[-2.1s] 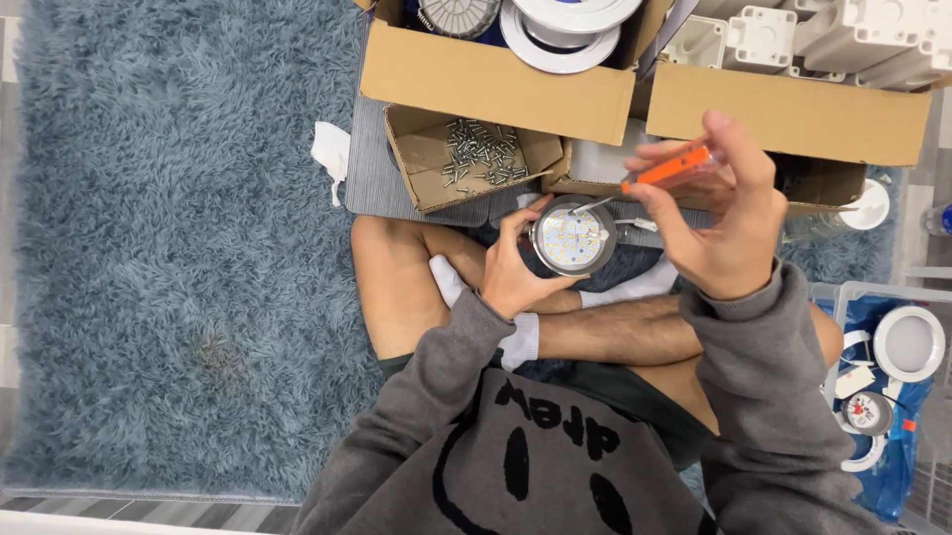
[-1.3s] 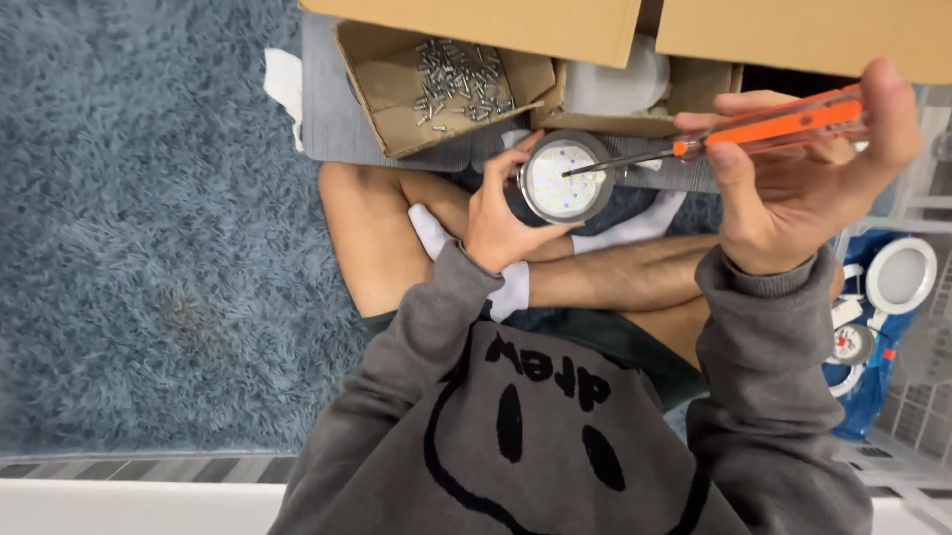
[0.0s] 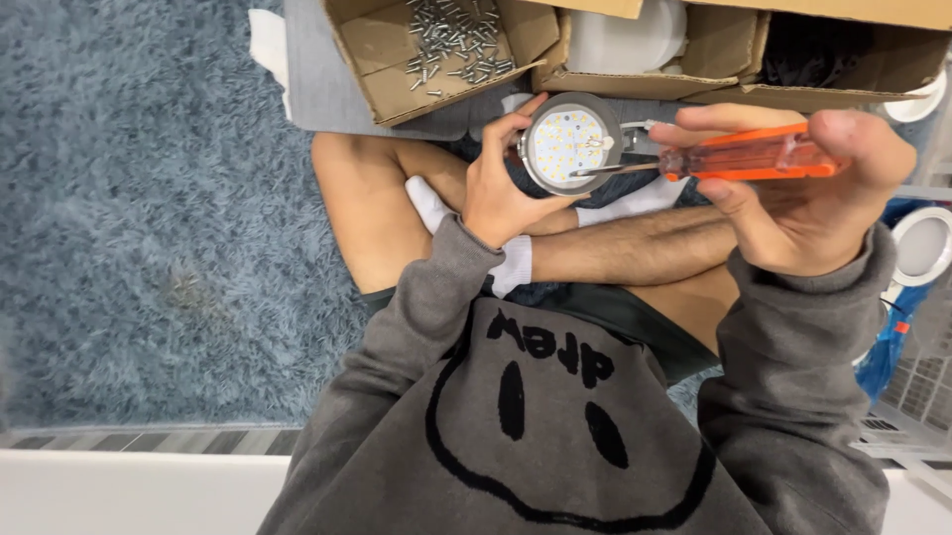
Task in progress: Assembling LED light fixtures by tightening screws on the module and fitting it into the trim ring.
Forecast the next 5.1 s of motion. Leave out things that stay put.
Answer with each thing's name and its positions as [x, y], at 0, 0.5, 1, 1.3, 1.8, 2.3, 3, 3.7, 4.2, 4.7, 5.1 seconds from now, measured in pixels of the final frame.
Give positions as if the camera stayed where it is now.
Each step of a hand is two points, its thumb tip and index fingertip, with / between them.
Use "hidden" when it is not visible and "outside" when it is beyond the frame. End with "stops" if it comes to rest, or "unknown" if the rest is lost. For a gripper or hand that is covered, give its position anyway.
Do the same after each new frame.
orange-handled screwdriver: [714, 159] [694, 163] [690, 164] [704, 153] [703, 119] [696, 124] [633, 133] [648, 120] [658, 127] [771, 110] [683, 221]
round gray LED module: [570, 144] [567, 146] [566, 148] [566, 148] [568, 143] [568, 146] [566, 146] [568, 144] [566, 144] [564, 148] [562, 219]
left hand: [585, 190]/[527, 126] [583, 194]/[525, 124] [583, 196]/[525, 125] [582, 195]/[525, 125] [584, 194]/[526, 126] [586, 191]/[527, 126] [582, 194]/[525, 120] [583, 192]/[524, 119] [582, 192]/[525, 121] [579, 196]/[523, 123] [563, 268]/[536, 179]
right hand: [717, 180]/[814, 129] [667, 189]/[775, 114] [682, 175]/[799, 97] [669, 165]/[822, 85] [700, 128]/[851, 73] [692, 126]/[841, 72] [632, 147]/[703, 79] [616, 145]/[747, 19] [625, 149]/[750, 19] [724, 127]/[829, 25] [661, 218]/[654, 182]

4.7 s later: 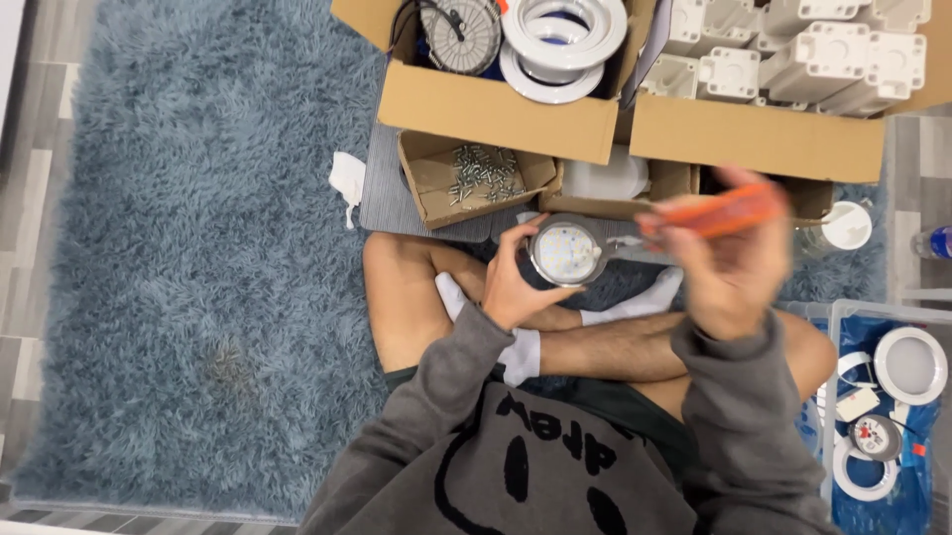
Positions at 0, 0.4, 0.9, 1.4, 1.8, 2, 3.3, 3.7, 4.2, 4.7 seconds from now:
orange-handled screwdriver: [705, 218] [672, 310] [660, 326] [671, 307] [648, 331] [645, 319] [636, 319] [628, 310] [635, 314] [636, 323]
round gray LED module: [567, 250] [566, 302] [563, 303] [573, 277] [563, 296] [558, 286] [551, 283] [548, 275] [551, 275] [564, 287]
left hand: [580, 287]/[535, 230] [567, 343]/[545, 270] [561, 310]/[535, 276] [545, 282]/[509, 283] [534, 295]/[513, 273] [531, 288]/[504, 273] [526, 283]/[496, 258] [521, 276]/[485, 280] [523, 276]/[484, 276] [534, 287]/[527, 231]
right hand: [676, 229]/[730, 169] [650, 308]/[639, 277] [596, 331]/[617, 312] [613, 299]/[637, 307] [591, 333]/[610, 313] [589, 320]/[612, 309] [580, 304]/[598, 295] [581, 293]/[601, 299] [583, 295]/[605, 302] [575, 309]/[602, 280]

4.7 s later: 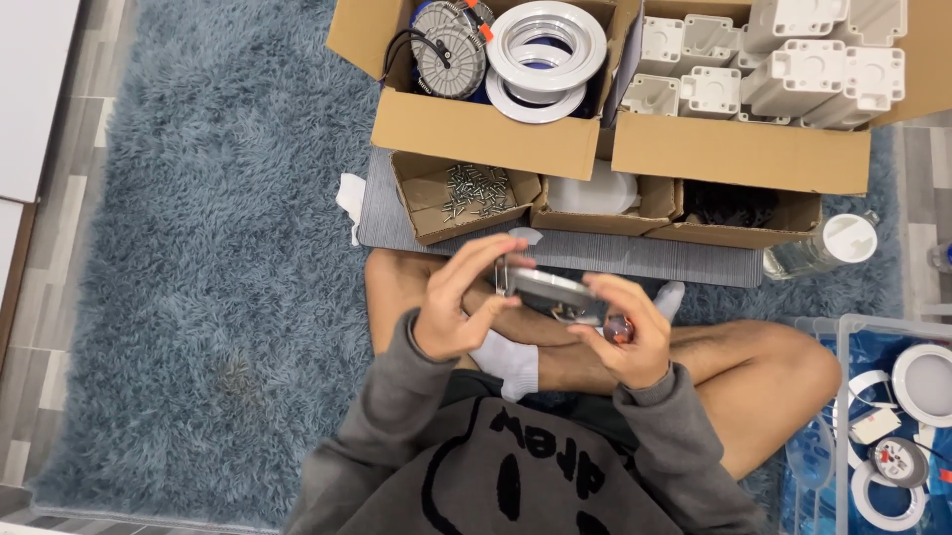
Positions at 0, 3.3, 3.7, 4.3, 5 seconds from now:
orange-handled screwdriver: [619, 328] [565, 299] stops
round gray LED module: [553, 296] hidden hidden [444, 36] [444, 36]
left hand: [522, 295]/[513, 240] outside/[448, 508] [440, 533]/[442, 511] [545, 444]/[526, 467] [579, 394]/[585, 397]
right hand: [567, 318]/[593, 289] outside unknown

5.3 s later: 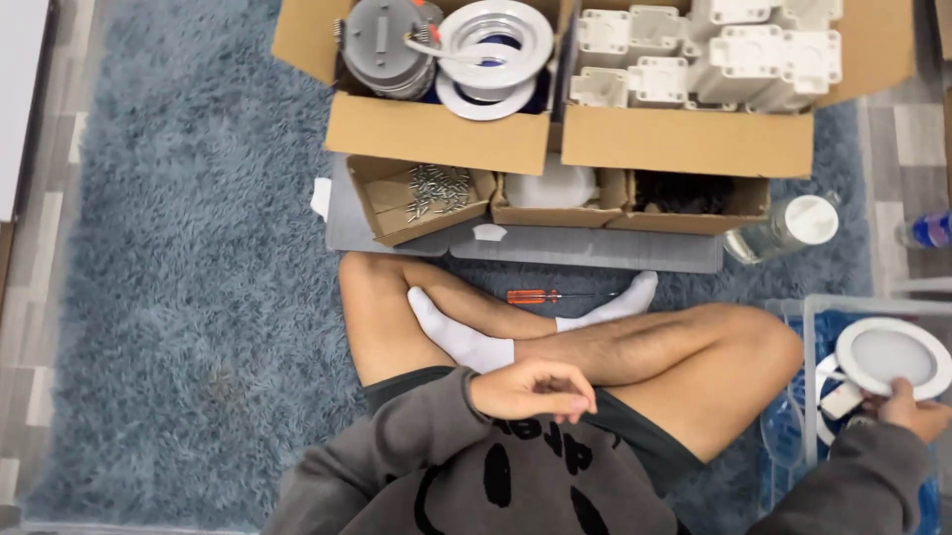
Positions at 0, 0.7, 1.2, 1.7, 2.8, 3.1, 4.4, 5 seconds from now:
round gray LED module: hidden hidden [507, 318] [538, 317] [542, 302] [545, 295] [563, 300] [562, 301]
white trim ring: [894, 358] [892, 360] [480, 321] [496, 320] [512, 305] [525, 292] [547, 298] [546, 303]
frosted white diffuser disc: [894, 358] [893, 362] [672, 339] [494, 320] [508, 308] [518, 294] [540, 302] [542, 306]
left hand: [582, 405]/[593, 409] [573, 357]/[593, 324] [532, 382]/[490, 263] [570, 398]/[550, 295] [575, 360]/[554, 270] [558, 329]/[558, 254] [570, 339]/[572, 247] [577, 382]/[562, 257]
right hand: [901, 372]/[909, 393] [841, 364]/[838, 368] [541, 360]/[556, 361] [580, 358]/[563, 280] [568, 352]/[582, 292] [574, 330]/[583, 274] [578, 343]/[594, 271] [591, 315]/[578, 255]

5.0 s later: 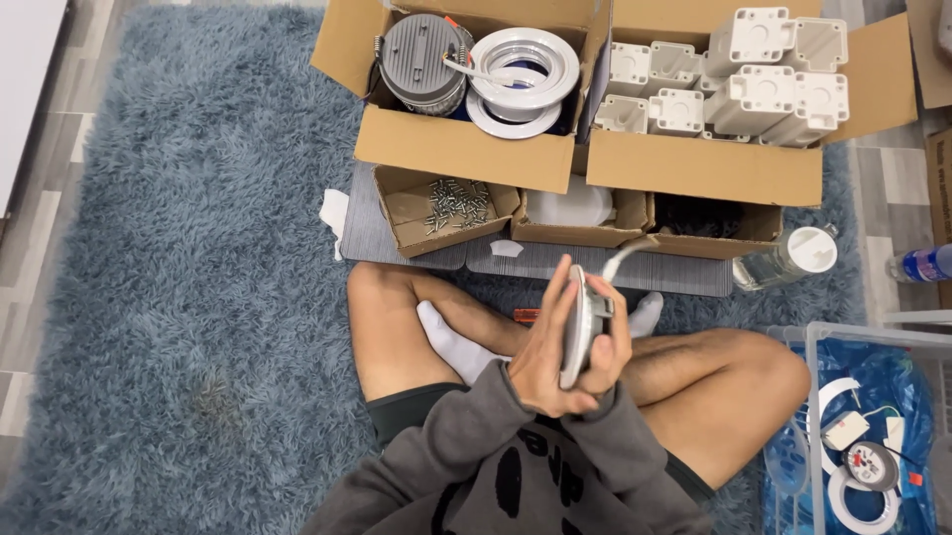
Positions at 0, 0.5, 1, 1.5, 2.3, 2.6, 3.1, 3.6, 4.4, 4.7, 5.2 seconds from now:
round gray LED module: [591, 325] [580, 325] [591, 331] [571, 329] [549, 314] stops
white trim ring: [573, 327] [567, 324] [567, 332] [528, 332] [480, 332] [485, 323] [489, 318] [493, 324] [521, 325] [534, 314] [531, 340]
frosted white diffuser disc: [568, 330] [561, 327] [561, 333] [534, 332] [493, 337] [512, 332] [525, 342] [587, 209] [579, 206] stops
left hand: [589, 407]/[574, 283] [583, 380]/[570, 279] [589, 392]/[575, 279] [522, 347]/[537, 301] [476, 326]/[474, 297] [492, 321]/[488, 282] [501, 330]/[491, 283] [485, 328]/[498, 297] [466, 331]/[485, 283] [489, 335]/[485, 280] [492, 328]/[496, 326]
right hand: [601, 341]/[587, 282] [579, 379]/[592, 296] [595, 359]/[592, 287] [571, 329]/[570, 285] [533, 329]/[549, 294] [548, 327]/[549, 309] [548, 352]/[537, 333] [611, 223]/[603, 214] [548, 332]/[547, 317] [573, 339]/[565, 319] [571, 331]/[575, 324]

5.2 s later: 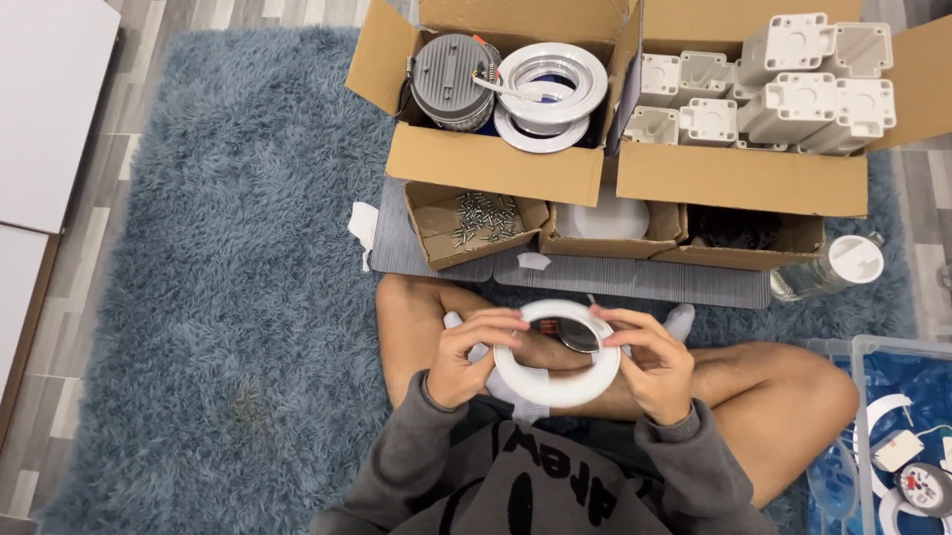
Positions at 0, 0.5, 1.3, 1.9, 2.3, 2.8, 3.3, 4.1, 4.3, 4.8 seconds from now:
orange-handled screwdriver: [546, 325] [546, 325] [546, 325] [546, 325] hidden hidden hidden [633, 345] [617, 346] [608, 360]
round gray LED module: [579, 331] [579, 331] [579, 321] [573, 321] [569, 314] [564, 308] [565, 309] hidden hidden hidden
white trim ring: [556, 352] [559, 318] [535, 157] [548, 109] stops
left hand: [517, 340]/[521, 338] [526, 339]/[522, 313] [492, 178]/[480, 155] [507, 176]/[486, 143] [573, 378]/[594, 345] [544, 303]/[545, 292] [528, 284]/[526, 282] [600, 344]/[592, 293] [605, 330]/[593, 294] [620, 310]/[602, 295]
right hand: [598, 344]/[602, 337] [603, 340]/[608, 328] [566, 331]/[564, 329] [561, 335]/[562, 330] [540, 329]/[546, 308] [537, 329]/[532, 316] [544, 329]/[542, 319] [641, 348]/[656, 316] [619, 353]/[631, 322] [598, 368]/[602, 345]

